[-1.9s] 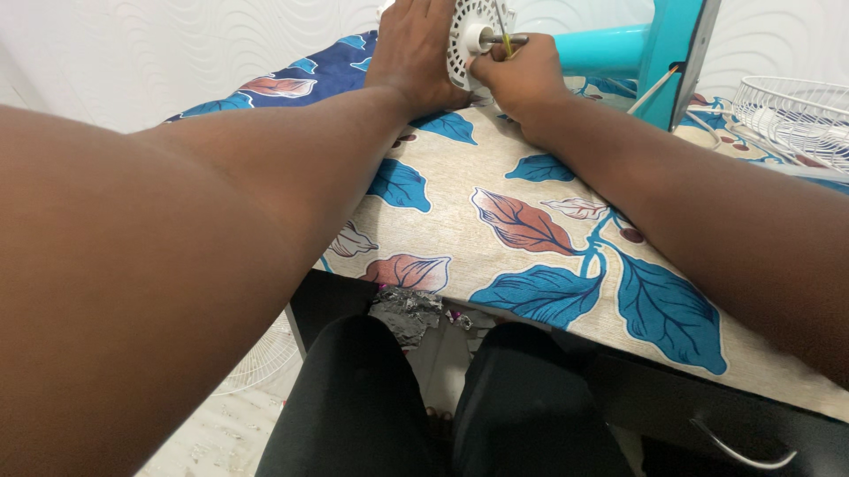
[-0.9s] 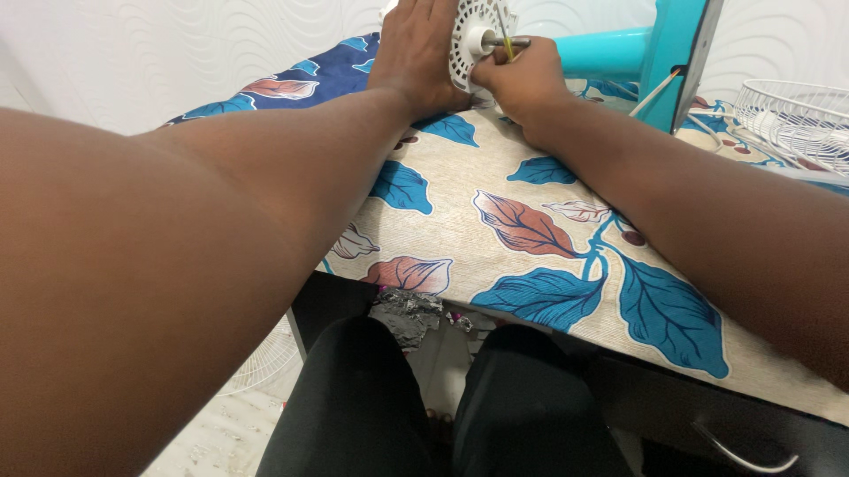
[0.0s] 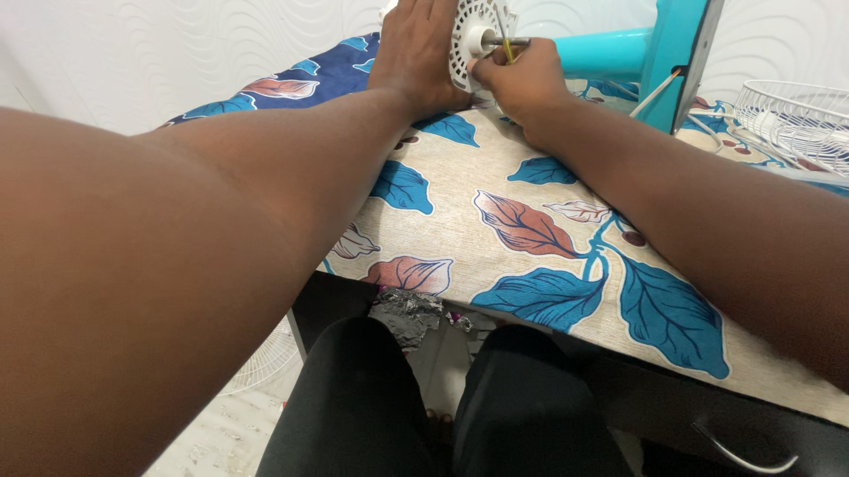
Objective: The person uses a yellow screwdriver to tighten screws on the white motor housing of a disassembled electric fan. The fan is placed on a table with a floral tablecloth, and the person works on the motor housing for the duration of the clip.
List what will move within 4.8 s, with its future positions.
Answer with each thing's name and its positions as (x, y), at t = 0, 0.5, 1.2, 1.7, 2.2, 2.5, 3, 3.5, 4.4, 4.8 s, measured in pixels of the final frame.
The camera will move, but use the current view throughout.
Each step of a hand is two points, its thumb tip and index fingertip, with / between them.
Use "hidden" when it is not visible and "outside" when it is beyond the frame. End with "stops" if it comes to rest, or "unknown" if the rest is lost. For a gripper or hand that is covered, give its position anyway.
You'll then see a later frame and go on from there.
yellow screwdriver: (508, 49) (507, 48) (505, 49) (516, 44) (527, 67) (550, 38) (519, 19) (467, 41) (456, 65) (501, 27)
white fan motor housing: (460, 40) (458, 41) (459, 43) (449, 41) (446, 40) (443, 44) (406, 60) stops
left hand: (475, 97)/outside (468, 96)/outside (476, 96)/outside (458, 99)/(439, 2) (453, 78)/outside (446, 78)/outside (457, 36)/(446, 35) (400, 43)/(389, 49) (280, 109)/(269, 111) (326, 70)/(305, 68)
right hand: (474, 67)/(493, 69) (472, 74)/(485, 73) (472, 75)/(491, 73) (483, 79)/(494, 86) (505, 102)/(520, 96) (512, 76)/(518, 73) (466, 48)/(482, 37) (417, 76)/(423, 64) (418, 90)/(423, 91) (463, 42)/(472, 64)

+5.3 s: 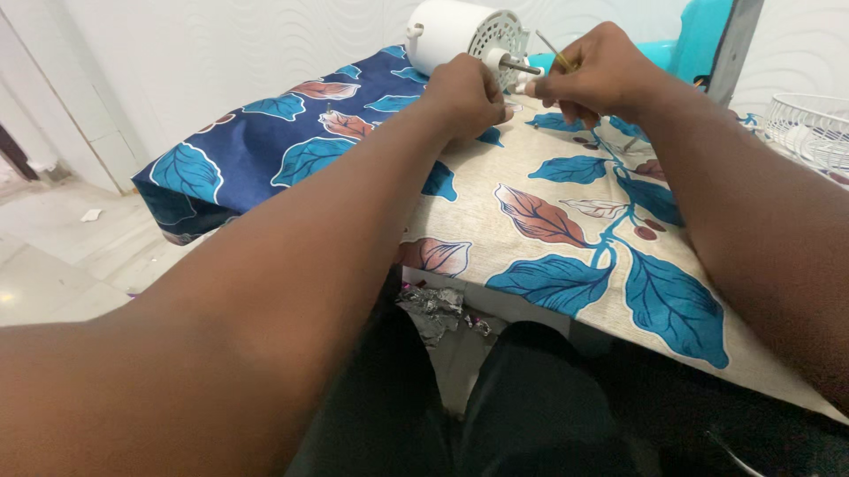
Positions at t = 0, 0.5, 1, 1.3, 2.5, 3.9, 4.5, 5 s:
yellow screwdriver: (561, 60) (556, 88) (539, 88) (531, 90) (447, 56) (436, 71) (483, 72) (517, 90)
left hand: (510, 115)/(492, 110) (514, 129)/(502, 121) (436, 76)/(427, 74) (423, 118)/(410, 109) (325, 91)/(330, 81) (366, 111)/(329, 101) (349, 74)/(340, 66) (478, 79)/(441, 59)
right hand: (534, 94)/(555, 104) (545, 131)/(543, 123) (526, 123)/(528, 116) (515, 126)/(522, 118) (423, 92)/(419, 85) (422, 119)/(415, 95) (467, 96)/(466, 102) (510, 94)/(512, 99)

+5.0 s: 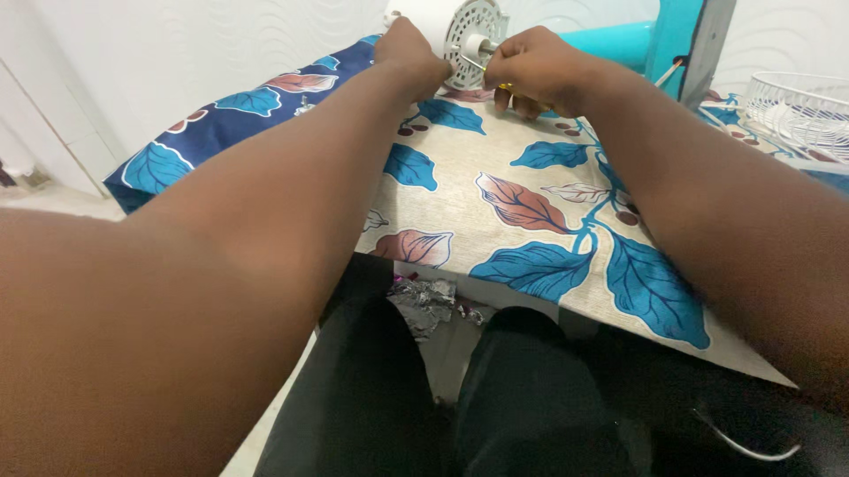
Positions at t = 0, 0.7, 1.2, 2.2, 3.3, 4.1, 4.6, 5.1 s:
yellow screwdriver: (494, 78) (475, 49) (478, 62) (469, 50) (472, 49) (483, 55) (486, 58) (483, 63)
left hand: (455, 68)/(417, 49) (441, 63)/(417, 47) (444, 56)/(412, 35) (442, 59)/(439, 18) (468, 41)/(474, 58) (474, 45)/(480, 56) (468, 49)/(478, 58) (478, 46)/(484, 60)
right hand: (487, 83)/(489, 88) (480, 60)/(491, 53) (483, 67)/(488, 62) (477, 53)/(501, 69) (483, 47)/(490, 41) (492, 59)/(504, 75) (495, 70)/(518, 71) (489, 57)/(522, 85)

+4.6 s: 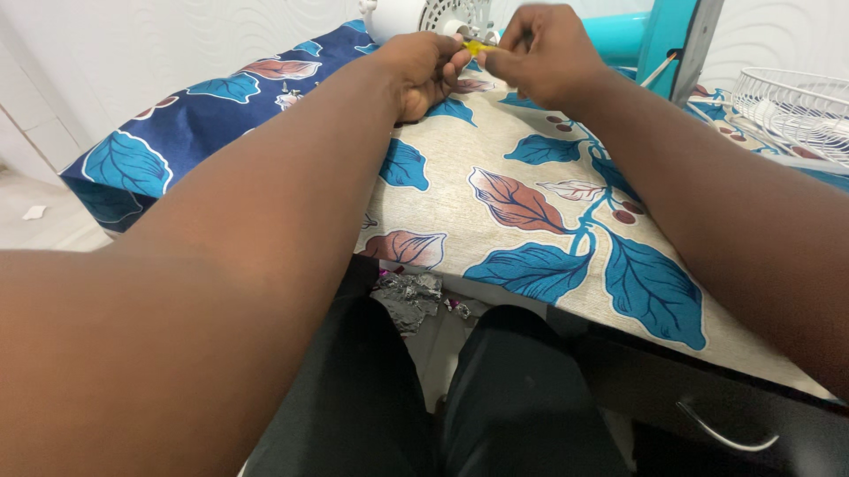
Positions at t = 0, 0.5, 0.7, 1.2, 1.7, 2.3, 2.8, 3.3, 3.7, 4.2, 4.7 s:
right hand: (485, 61)/(509, 62) (479, 46)/(513, 77) (487, 48)/(503, 78) (477, 61)/(507, 53) (483, 56)/(503, 73) (488, 67)/(513, 54) (489, 65)/(510, 85) (485, 69)/(508, 73) (493, 71)/(508, 90) (492, 61)/(502, 88) (488, 68)/(511, 58)

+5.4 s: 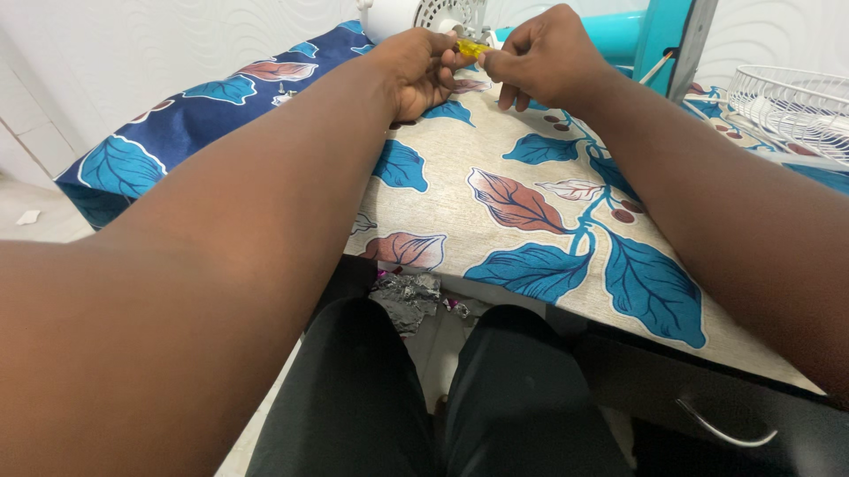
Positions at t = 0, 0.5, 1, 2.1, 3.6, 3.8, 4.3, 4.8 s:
right hand: (484, 61)/(501, 84) (481, 65)/(501, 82) (484, 67)/(506, 80) (488, 67)/(510, 66) (481, 48)/(498, 88) (488, 33)/(498, 82) (481, 64)/(508, 57) (484, 58)/(505, 66)

